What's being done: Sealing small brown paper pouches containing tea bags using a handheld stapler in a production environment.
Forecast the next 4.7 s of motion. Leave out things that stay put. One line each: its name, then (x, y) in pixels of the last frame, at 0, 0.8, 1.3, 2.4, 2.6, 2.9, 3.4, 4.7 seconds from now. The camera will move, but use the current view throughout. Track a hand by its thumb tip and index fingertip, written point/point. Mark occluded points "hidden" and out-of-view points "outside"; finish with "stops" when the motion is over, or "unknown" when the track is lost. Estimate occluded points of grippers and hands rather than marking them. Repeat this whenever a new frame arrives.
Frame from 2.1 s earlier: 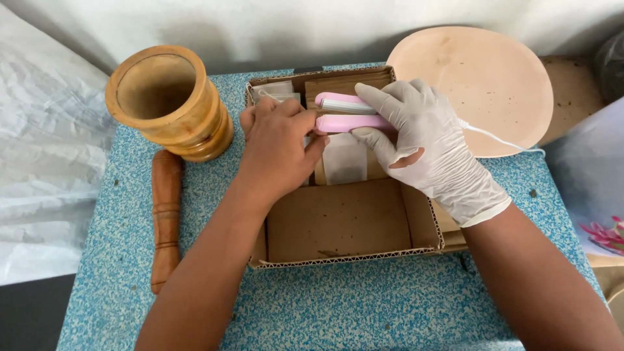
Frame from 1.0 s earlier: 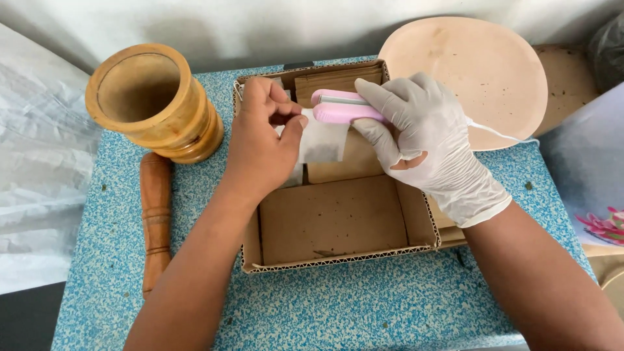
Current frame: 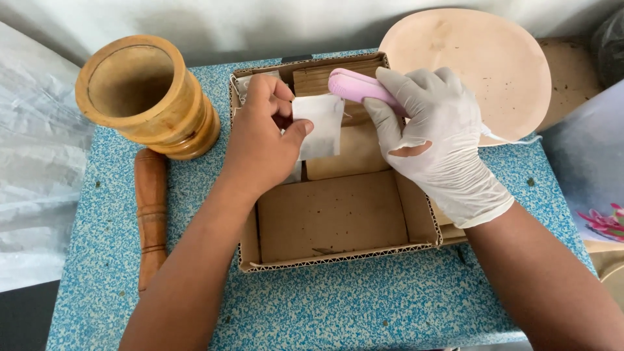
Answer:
pink handheld heat sealer: (365, 90) (347, 103) (347, 97) (339, 115) (339, 116) (338, 118) stops
white tea bag: (319, 126) (324, 139) (325, 136) (330, 144) (330, 144) (332, 148) stops
left hand: (307, 125)/(288, 102) (321, 125)/(302, 106) (320, 126)/(292, 104) (324, 140)/(299, 100) (322, 137)/(297, 99) (327, 145)/(303, 107) (329, 145)/(306, 106) (329, 146)/(311, 114)
right hand: (372, 100)/(378, 81) (357, 117)/(359, 75) (356, 113)/(362, 70) (356, 123)/(348, 87) (353, 122)/(349, 88) (357, 120)/(346, 90) (359, 119)/(345, 94) (357, 121)/(345, 99)

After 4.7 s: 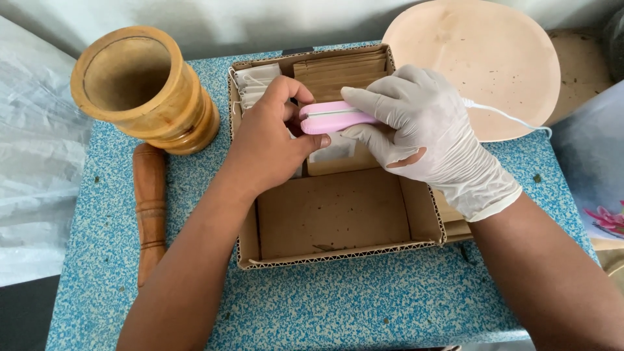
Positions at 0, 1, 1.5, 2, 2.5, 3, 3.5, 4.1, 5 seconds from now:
left hand: (329, 142)/(310, 109) (331, 130)/(319, 126) (329, 129)/(322, 127) (328, 127)/(320, 131) (325, 129)/(320, 136) (328, 129)/(321, 123) (329, 129)/(322, 121) (329, 129)/(322, 126) (329, 131)/(322, 129)
right hand: (358, 116)/(345, 93) (343, 128)/(347, 62) (337, 134)/(341, 62) (342, 137)/(340, 65) (338, 139)/(338, 65) (336, 146)/(338, 67) (332, 149)/(335, 64) (333, 146)/(334, 67) (334, 144)/(337, 69)

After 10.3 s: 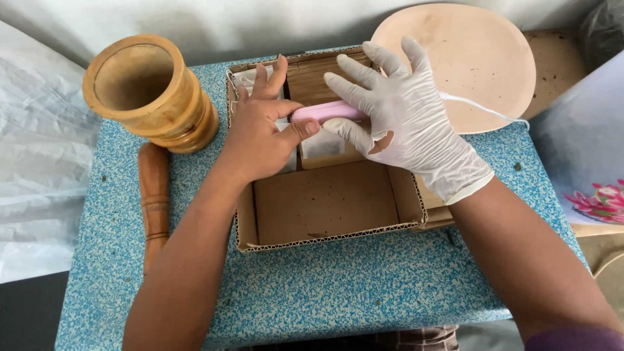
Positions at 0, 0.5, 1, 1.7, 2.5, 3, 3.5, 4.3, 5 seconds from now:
pink handheld heat sealer: (332, 112) (334, 109) (370, 74) (623, 154) (551, 167) (514, 194) stops
white tea bag: (322, 143) (335, 147) stops
left hand: (319, 124)/(314, 128) (321, 123)/(311, 95) (316, 102)/(303, 40) (535, 147)/(545, 122) (484, 167)/(481, 148) (408, 126)/(392, 117) (317, 140)/(307, 121) (459, 145)/(437, 136) (425, 142)/(425, 138)
right hand: (331, 126)/(330, 80) (335, 125)/(358, 100) (362, 99)/(404, 87) (513, 154)/(570, 168) (495, 162)/(536, 147) (422, 121)/(444, 92) (366, 128)/(367, 108) (467, 138)/(456, 129) (429, 165)/(449, 139)

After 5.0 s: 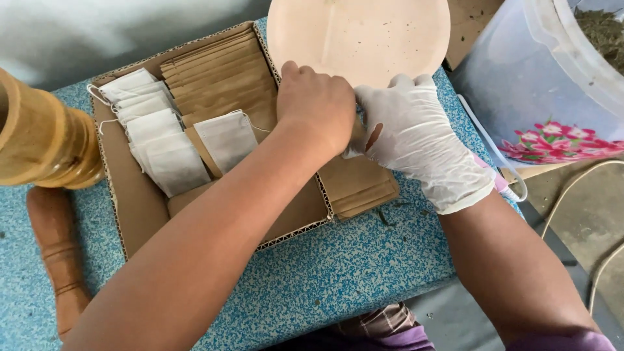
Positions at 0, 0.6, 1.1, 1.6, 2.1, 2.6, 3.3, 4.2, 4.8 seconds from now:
brown paper pouch: (355, 168) (296, 61) (113, 158) (167, 116) (149, 112) (131, 148) (152, 109) (154, 120) (165, 128)
left hand: (332, 120)/(334, 114) (270, 38)/(261, 54) (173, 181)/(8, 86) (222, 158)/(131, 74) (193, 161)/(41, 62) (76, 113)/(93, 77) (222, 153)/(100, 59) (199, 147)/(158, 94) (209, 159)/(154, 104)
right hand: (342, 144)/(359, 110) (309, 96)/outside (133, 122)/(99, 55) (177, 113)/(162, 29) (195, 99)/(188, 57) (166, 117)/(142, 18) (169, 105)/(164, 44) (175, 114)/(160, 76) (179, 116)/(168, 79)

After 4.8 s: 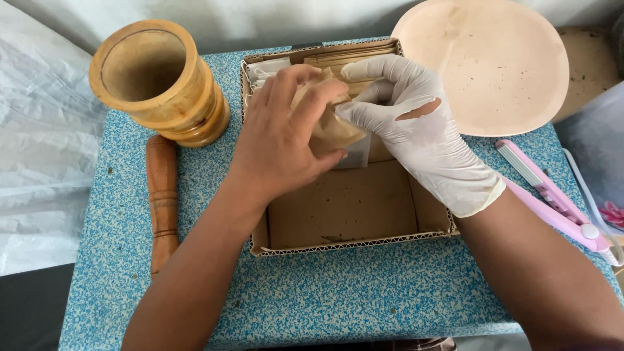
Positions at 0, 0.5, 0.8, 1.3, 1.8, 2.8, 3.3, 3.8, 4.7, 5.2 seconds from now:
brown paper pouch: (331, 115) (331, 120) (330, 118) (331, 112) (330, 109) (333, 102) (337, 105) (334, 92) (336, 94) (334, 98)
left hand: (344, 152)/(339, 93) (343, 153)/(333, 91) (348, 152)/(331, 86) (345, 159)/(320, 59) (344, 151)/(317, 50) (340, 152)/(311, 48) (339, 159)/(318, 54) (336, 142)/(309, 61) (350, 141)/(330, 52) (355, 148)/(309, 55)
right hand: (346, 108)/(349, 74) (346, 96)/(342, 74) (346, 87)/(341, 72) (352, 99)/(355, 85) (354, 99)/(349, 88) (350, 93)/(347, 99) (345, 95)/(333, 95) (349, 92)/(341, 85) (339, 92)/(334, 105) (364, 74)/(354, 78)

